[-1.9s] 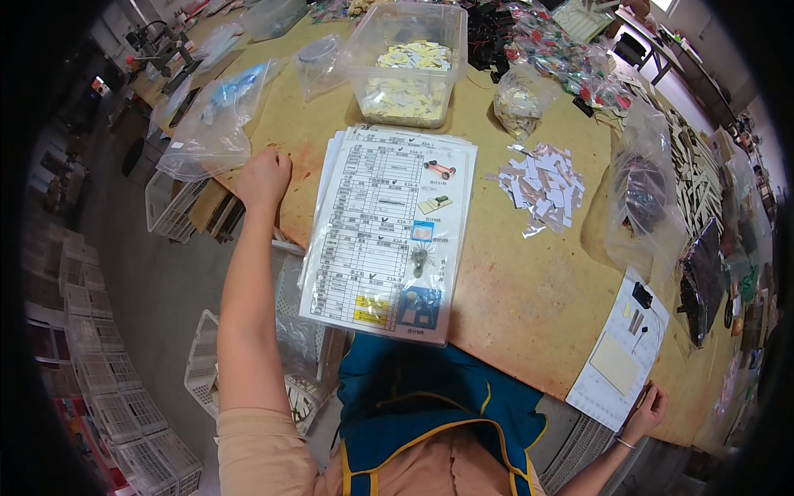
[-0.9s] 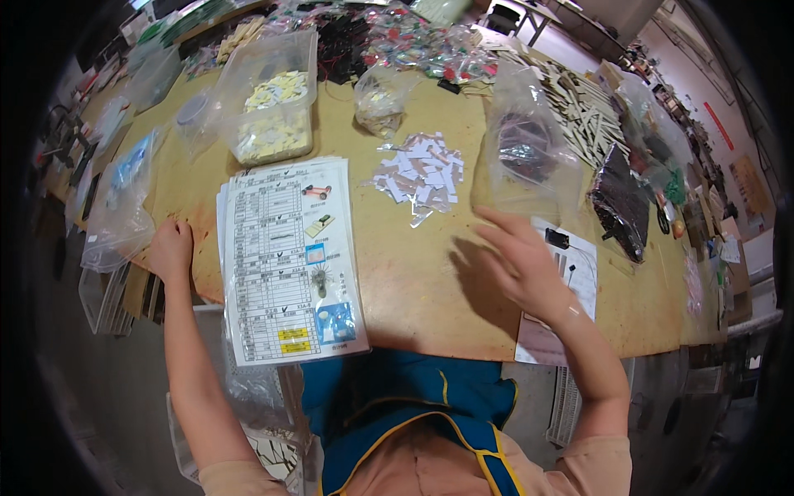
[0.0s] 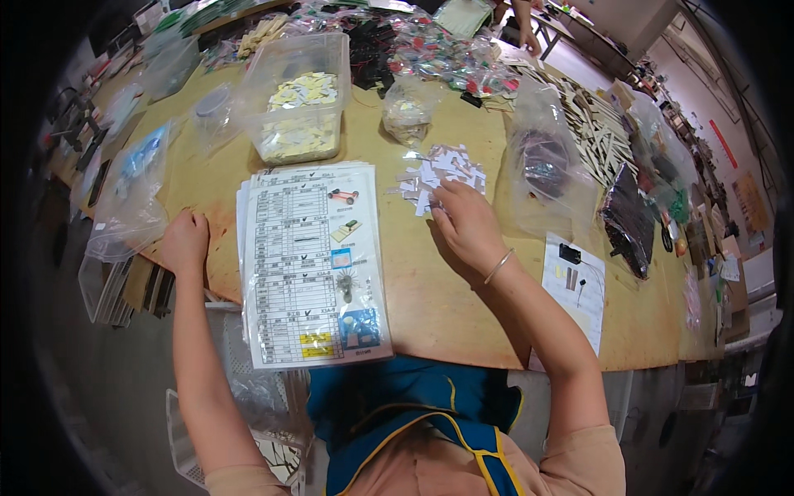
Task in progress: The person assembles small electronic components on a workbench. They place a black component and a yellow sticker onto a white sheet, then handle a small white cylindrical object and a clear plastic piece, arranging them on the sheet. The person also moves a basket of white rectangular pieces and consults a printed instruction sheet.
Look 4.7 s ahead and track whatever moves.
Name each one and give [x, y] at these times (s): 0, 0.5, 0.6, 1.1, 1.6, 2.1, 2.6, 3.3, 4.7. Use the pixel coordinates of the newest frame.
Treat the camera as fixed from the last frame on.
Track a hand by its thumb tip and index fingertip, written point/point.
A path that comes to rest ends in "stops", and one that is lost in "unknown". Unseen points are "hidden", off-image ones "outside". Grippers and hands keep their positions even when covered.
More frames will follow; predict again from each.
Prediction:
white basket of flat rectangular pieces: [242, 446] [242, 446] [242, 446] [242, 446] [242, 446] [242, 446] [242, 446] [234, 419] [243, 336]
white basket holding plastic bags: [254, 378] [254, 378] [254, 378] [254, 378] [254, 378] [254, 378] [254, 378] [203, 368] [241, 422]
left hand: [196, 214]/[191, 224] [198, 215]/[195, 224] [198, 214]/[194, 224] [195, 214]/[191, 225] [196, 213]/[192, 225] [183, 233]/[183, 253] outside [285, 474]/[288, 477] [271, 430]/[257, 428]
right hand: [441, 209]/[444, 201] [403, 246]/[398, 223] [401, 246]/[396, 221] [411, 223]/[420, 198] [398, 227]/[401, 202] [410, 222]/[406, 215] [418, 212]/[410, 200] [426, 205]/[419, 195] [446, 197]/[446, 185]

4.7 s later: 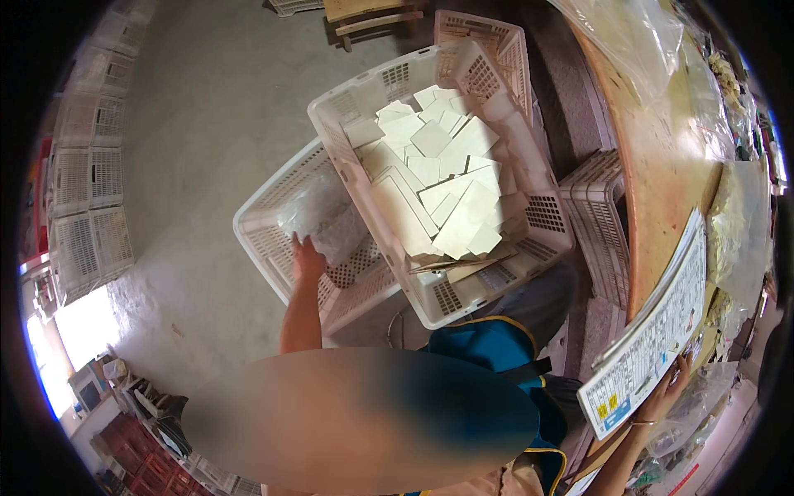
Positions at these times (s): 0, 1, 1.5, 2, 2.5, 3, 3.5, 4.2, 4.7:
clear plastic bag of small parts: [320, 217] [331, 218] [337, 232] [333, 235] [321, 230] [313, 233] [298, 230] [311, 226] [294, 234]
left hand: [317, 253]/[305, 234] [332, 231]/[326, 227] [333, 267]/[332, 262] [363, 237]/[353, 233] [366, 245]/[367, 248] [333, 202]/[329, 200] [335, 210]/[332, 209] [342, 245]/[338, 238] [341, 221]/[340, 218]
right hand: [675, 366]/[680, 357] [683, 379]/[691, 368] [682, 380]/[694, 368] [682, 385]/[696, 377] [673, 383]/[688, 367] [679, 379]/[691, 367] [687, 377]/[698, 366] [690, 370]/[695, 359] [682, 387]/[696, 371]

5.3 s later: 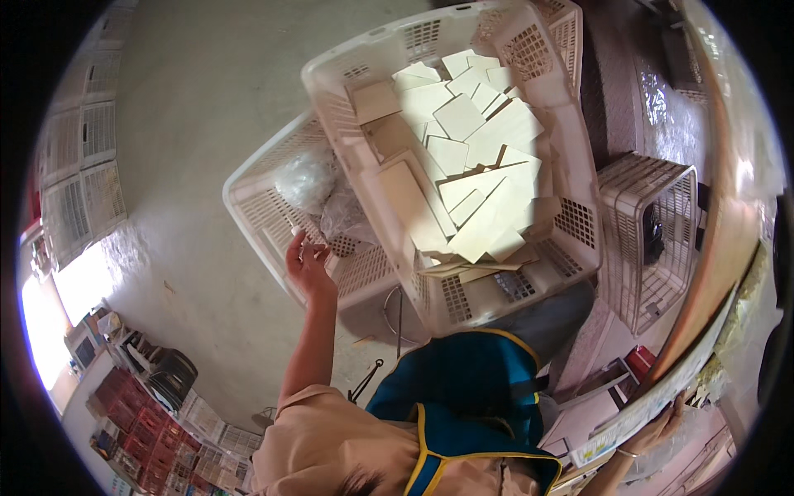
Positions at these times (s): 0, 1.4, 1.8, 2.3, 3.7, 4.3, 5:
white cylindrical spray pump cap: [298, 233] outside outside outside [597, 461] stops
small clear plastic bottle: hidden [587, 490] [589, 488] [594, 481] [648, 461] [659, 457] [641, 459]
left hand: [309, 246]/[303, 232] outside/[612, 482] [581, 494]/[593, 487] [604, 483]/[610, 474] [659, 469]/[683, 446] [646, 461]/[678, 450] [634, 465]/[657, 458]
right hand: [673, 408]/[680, 396] outside/[616, 494] outside outside [595, 464]/[607, 456] stops

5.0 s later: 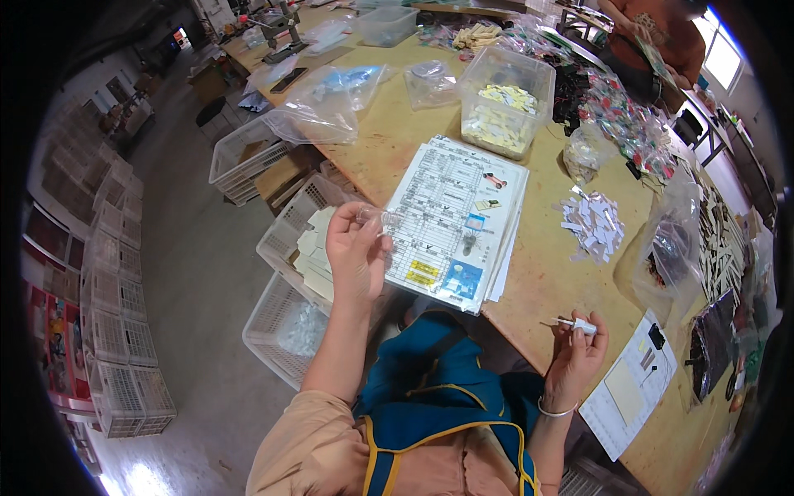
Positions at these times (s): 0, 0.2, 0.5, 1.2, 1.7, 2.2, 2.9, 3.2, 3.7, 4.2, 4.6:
white cylindrical spray pump cap: [583, 326] [582, 325] [573, 330] [561, 343] [577, 337] [574, 330] [573, 326] [579, 324] [576, 328] [579, 328] [571, 314]
small clear plastic bottle: [380, 221] [396, 237] [482, 306] [522, 341] [551, 348] [554, 340] [560, 333] [565, 321] [564, 318] [568, 314] [570, 300]
left hand: [379, 226]/[362, 207] [403, 249]/[387, 230] [466, 321]/[460, 299] [514, 353]/[514, 310] [535, 350]/[546, 340] [543, 337]/[552, 333] [551, 331]/[558, 325] [559, 322]/[568, 309] [562, 325]/[571, 301] [560, 310]/[569, 295] [571, 286]/[578, 276]
right hand: [580, 330]/[593, 314] [579, 328]/[592, 314] [565, 338]/[585, 316] [549, 350]/[571, 322] [575, 340]/[579, 316] [575, 333]/[575, 313] [576, 329]/[577, 310] [579, 327]/[587, 307] [573, 328]/[585, 313] [575, 326]/[583, 316] [578, 315]/[578, 314]

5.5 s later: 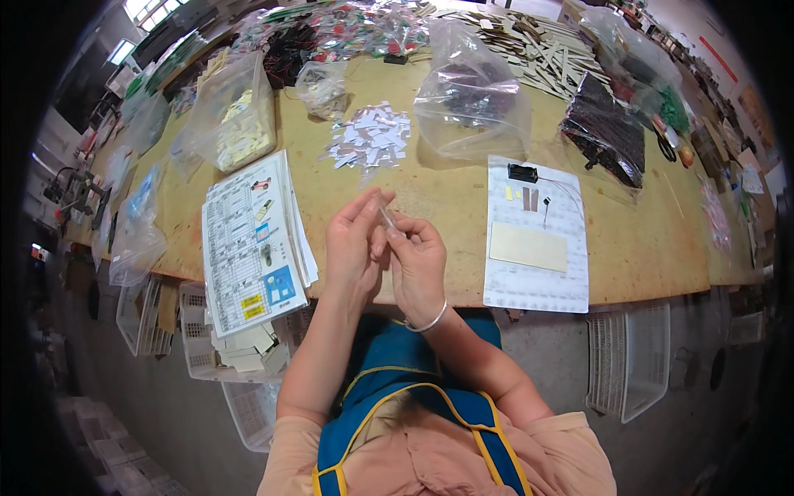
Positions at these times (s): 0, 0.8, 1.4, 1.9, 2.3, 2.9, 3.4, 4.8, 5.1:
white cylindrical spray pump cap: [393, 228] [394, 230] [394, 230] [394, 232] [395, 232] [400, 230] [400, 230] [403, 227] [380, 218]
small clear plastic bottle: [382, 211] [310, 174] [302, 173] [290, 176] [246, 181] [149, 242] [147, 271] hidden [176, 252]
left hand: [371, 198]/[378, 188] [316, 168]/[310, 150] [313, 181]/[297, 158] [306, 185]/[290, 162] [261, 185]/[246, 166] [162, 239]/[152, 238] [156, 261]/[149, 264] [233, 399]/[228, 404] [321, 426]/[320, 426]
right hand: [392, 229]/[398, 223] [390, 233]/[396, 220] [389, 235]/[397, 221] [389, 236]/[395, 221] [390, 236]/[396, 221] [397, 233]/[402, 220] [401, 233]/[405, 220] [406, 228]/[405, 215] [377, 218]/[377, 209]

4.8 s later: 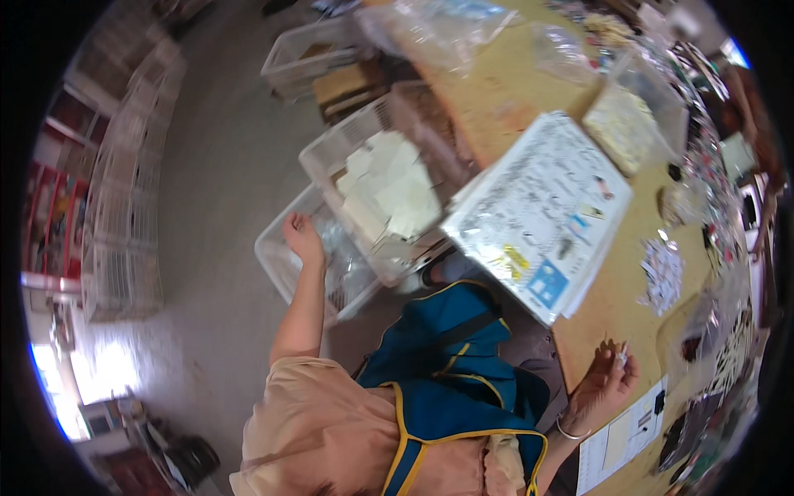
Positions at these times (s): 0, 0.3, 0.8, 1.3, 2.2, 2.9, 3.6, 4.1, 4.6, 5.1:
clear plastic bag of small parts: [337, 254] [337, 254] [334, 259] [322, 267] [332, 256] [332, 256] hidden hidden hidden hidden
white cylindrical spray pump cap: [620, 356] [622, 334] hidden hidden hidden [603, 380] [617, 412] [623, 433] stops
small clear plastic bottle: hidden hidden hidden hidden [322, 271] [562, 321] [610, 372] [614, 408] [620, 420] [617, 416]
left hand: [309, 217]/[298, 212] [325, 302]/[324, 301] [351, 284]/[352, 282] [364, 290]/[356, 289] [322, 261]/[321, 267] [554, 323]/[560, 290] [610, 374]/[617, 352] [607, 418]/[624, 405] [613, 427]/[630, 417] [609, 425]/[625, 416]
right hand: [622, 361]/[629, 352] [622, 333]/[626, 326] [633, 337]/[638, 330] [642, 353]/[647, 348] [643, 342]/[647, 337] [595, 378]/[614, 369] [607, 410]/[624, 402] [613, 435]/[626, 423] [622, 444]/[635, 435] [619, 445]/[635, 434]

